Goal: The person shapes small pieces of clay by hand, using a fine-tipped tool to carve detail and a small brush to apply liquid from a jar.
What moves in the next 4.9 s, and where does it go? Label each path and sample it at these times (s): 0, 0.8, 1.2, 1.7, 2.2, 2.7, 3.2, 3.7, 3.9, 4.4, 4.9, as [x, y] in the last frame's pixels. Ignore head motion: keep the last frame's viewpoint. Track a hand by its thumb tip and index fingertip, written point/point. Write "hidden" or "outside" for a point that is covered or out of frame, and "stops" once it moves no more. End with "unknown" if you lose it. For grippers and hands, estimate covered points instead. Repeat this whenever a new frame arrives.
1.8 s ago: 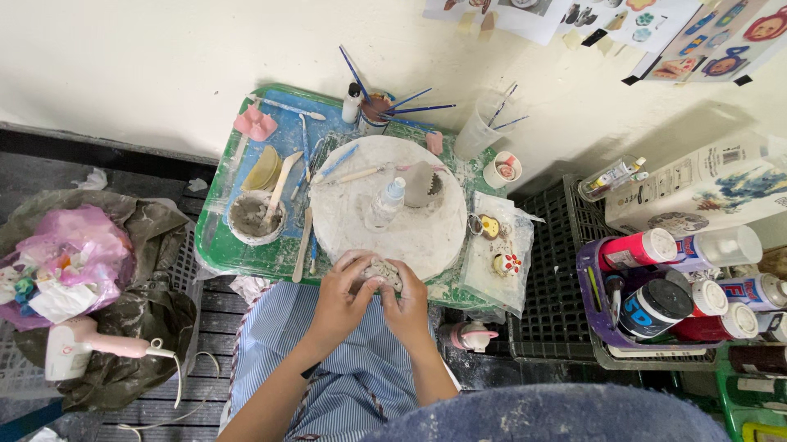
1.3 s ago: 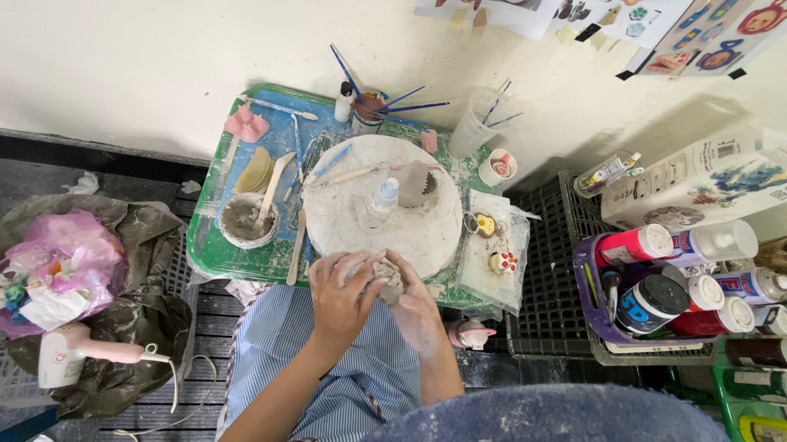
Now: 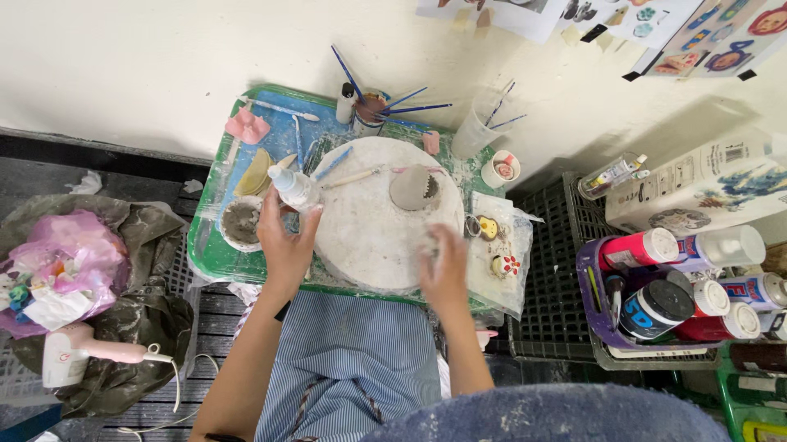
grey clay lump: [429, 249] [372, 224] [367, 207] [415, 258] [404, 254] [392, 276] [391, 284] [385, 286] [386, 285] [385, 300] [387, 299]
small clear spray bottle: [295, 189] [311, 214] [308, 210] [333, 205] [340, 202] stops
left hand: [319, 209]/[281, 177] [329, 230]/[300, 195] [327, 225]/[296, 190] [349, 221]/[318, 179] [374, 282]/[356, 245] [373, 256]/[383, 263] [390, 282]/[399, 279] [381, 285]/[398, 268] [384, 286]/[396, 272] [378, 282]/[401, 286] [379, 282]/[402, 288]
right hand: [420, 248]/[429, 229] [363, 231]/[365, 209] [350, 212]/[360, 200] [447, 232]/[417, 249] [439, 258]/[408, 241] [393, 292]/[403, 278] [396, 296]/[402, 278] [398, 293]/[398, 284] [397, 293]/[404, 285] [396, 298]/[408, 292] [414, 292]/[415, 290]

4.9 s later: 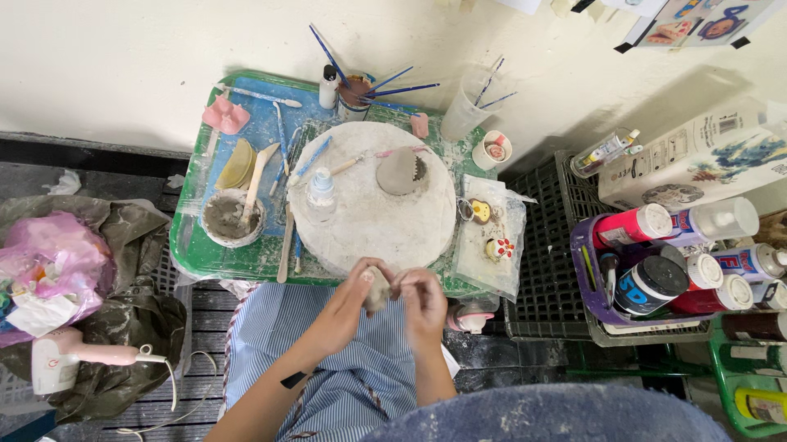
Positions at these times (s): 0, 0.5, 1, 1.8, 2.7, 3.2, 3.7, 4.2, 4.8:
grey clay lump: [375, 290] [354, 224] stops
small pinch of clay: hidden hidden [417, 289] [407, 297] [361, 277] [360, 275] [363, 276] [375, 285] [378, 291]
left hand: [365, 273]/[389, 278] [381, 243]/[376, 214] [377, 299]/[368, 280] [396, 306]/[403, 296] [362, 278]/[368, 274] [363, 278]/[369, 273] [360, 280]/[367, 271] [372, 293]/[373, 278] [373, 300]/[377, 286]
right hand: [403, 282]/[403, 279] [428, 278]/[427, 274] [414, 287]/[419, 282] [406, 305]/[411, 297] [420, 197]/[426, 193] [376, 235]/[377, 228] [373, 281]/[379, 266] [380, 289]/[387, 280] [382, 292]/[390, 287]

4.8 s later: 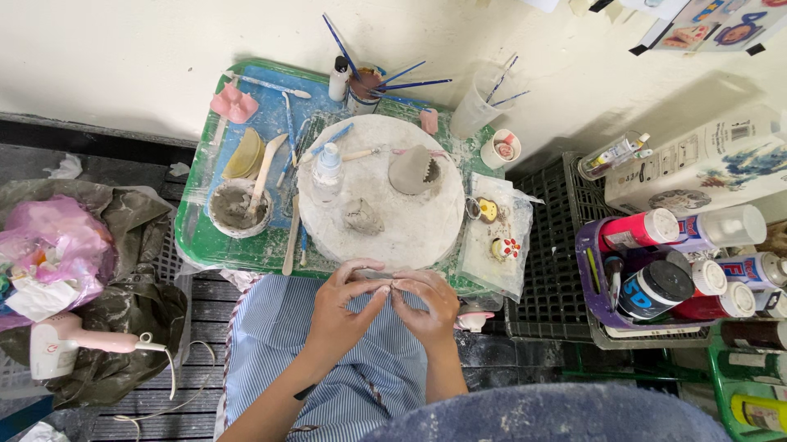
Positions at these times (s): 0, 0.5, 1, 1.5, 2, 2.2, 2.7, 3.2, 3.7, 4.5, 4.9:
small pinch of clay: [389, 285] [392, 289] [388, 288] [392, 299] [392, 302] [393, 303] [395, 306] [394, 310] [390, 305] [345, 270] [361, 269]
left hand: [384, 294]/[388, 280] [388, 298]/[389, 280] [382, 292]/[383, 281] [387, 303]/[389, 293] [389, 305]/[388, 296] [389, 307]/[391, 297] [391, 312]/[393, 300] [391, 314]/[391, 303] [384, 308]/[386, 296] [342, 272]/[348, 260] [354, 271]/[363, 265]
right hand: [392, 286]/[401, 282] [393, 292]/[399, 284] [389, 297]/[393, 285] [392, 301]/[401, 296] [397, 303]/[396, 297] [399, 302]/[396, 303] [404, 303]/[397, 303] [404, 306]/[394, 300] [404, 297]/[397, 302] [377, 230]/[377, 212] [377, 272]/[379, 262]

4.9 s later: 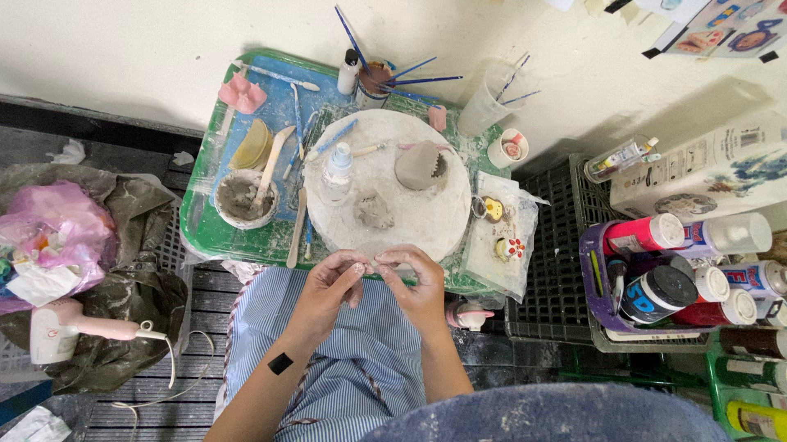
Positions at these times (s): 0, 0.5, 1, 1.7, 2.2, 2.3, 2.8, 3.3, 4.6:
small pinch of clay: [366, 265] [379, 279] [383, 284] [387, 291] [387, 296] [387, 296] [385, 297] [388, 296] [370, 294]
left hand: [359, 267]/[368, 261] [373, 286]/[368, 255] [378, 290]/[369, 259] [383, 302]/[379, 282] [383, 301]/[372, 275] [383, 301]/[373, 278] [381, 304]/[374, 280] [382, 305]/[379, 284] [370, 302]/[359, 273]
right hand: [382, 268]/[384, 258] [387, 283]/[388, 274] [390, 286]/[391, 281] [391, 295]/[393, 290] [394, 297]/[391, 294] [394, 297]/[391, 294] [389, 302]/[393, 295] [391, 296]/[394, 294] [399, 239]/[400, 237]

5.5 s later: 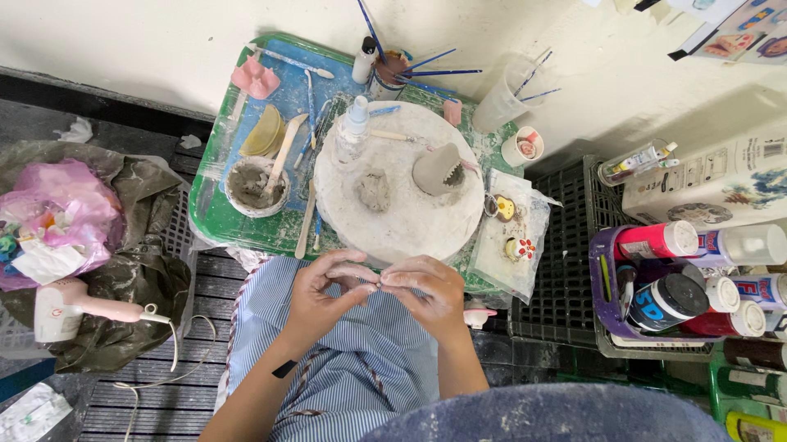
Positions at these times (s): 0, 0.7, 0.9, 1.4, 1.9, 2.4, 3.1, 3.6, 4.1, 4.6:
small clear spray bottle: [352, 129] [352, 129] [352, 129] [352, 129] [352, 129] [352, 129] [352, 129] [352, 129] [371, 125] [488, 233]
small pinch of clay: [378, 284] [385, 290] [387, 291] [387, 295] [388, 296] [385, 287] [383, 250] [374, 243] [346, 247] [383, 263]
left hand: [366, 288]/[361, 256] [378, 297]/[372, 259] [380, 297]/[371, 260] [382, 297]/[370, 262] [381, 299]/[373, 267] [385, 292]/[374, 259] [387, 252]/[387, 233] [371, 249]/[371, 234] [345, 251]/[339, 240] [382, 267]/[379, 257]
right hand: [383, 288]/[390, 280] [390, 289]/[397, 279] [391, 293]/[398, 287] [391, 302]/[394, 293] [393, 299]/[394, 288] [413, 282]/[416, 279] [414, 238]/[416, 231] [384, 248]/[382, 244] [352, 144]/[401, 96] [475, 230]/[499, 205]

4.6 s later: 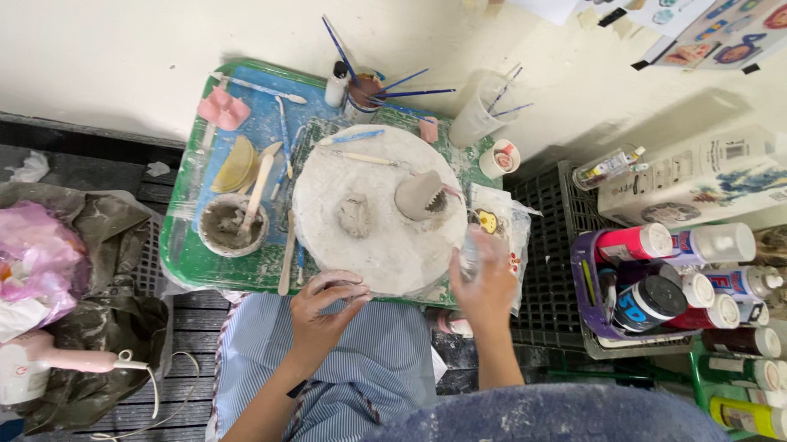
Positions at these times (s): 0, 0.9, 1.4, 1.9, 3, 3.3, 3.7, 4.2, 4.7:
small clear spray bottle: [470, 255] [351, 149] [356, 143] stops
small pinch of clay: [368, 295] [350, 275] [346, 257] [362, 266] [408, 284] [408, 294] [406, 299] [405, 302] [404, 306]
left hand: [367, 298]/[363, 289] [346, 278]/[343, 266] [343, 262]/[341, 248] [357, 278]/[356, 264] [402, 292]/[399, 278] [403, 300]/[401, 288] [400, 304]/[400, 294] [398, 305]/[398, 293] [399, 310]/[401, 299]
right hand: [456, 251]/[478, 228] [340, 174]/[363, 132] [338, 154]/[381, 105] [376, 271]/[367, 259] [419, 280]/[418, 274] [413, 296]/[412, 289] [411, 302]/[416, 293] [410, 304]/[412, 297] [406, 307]/[415, 301]

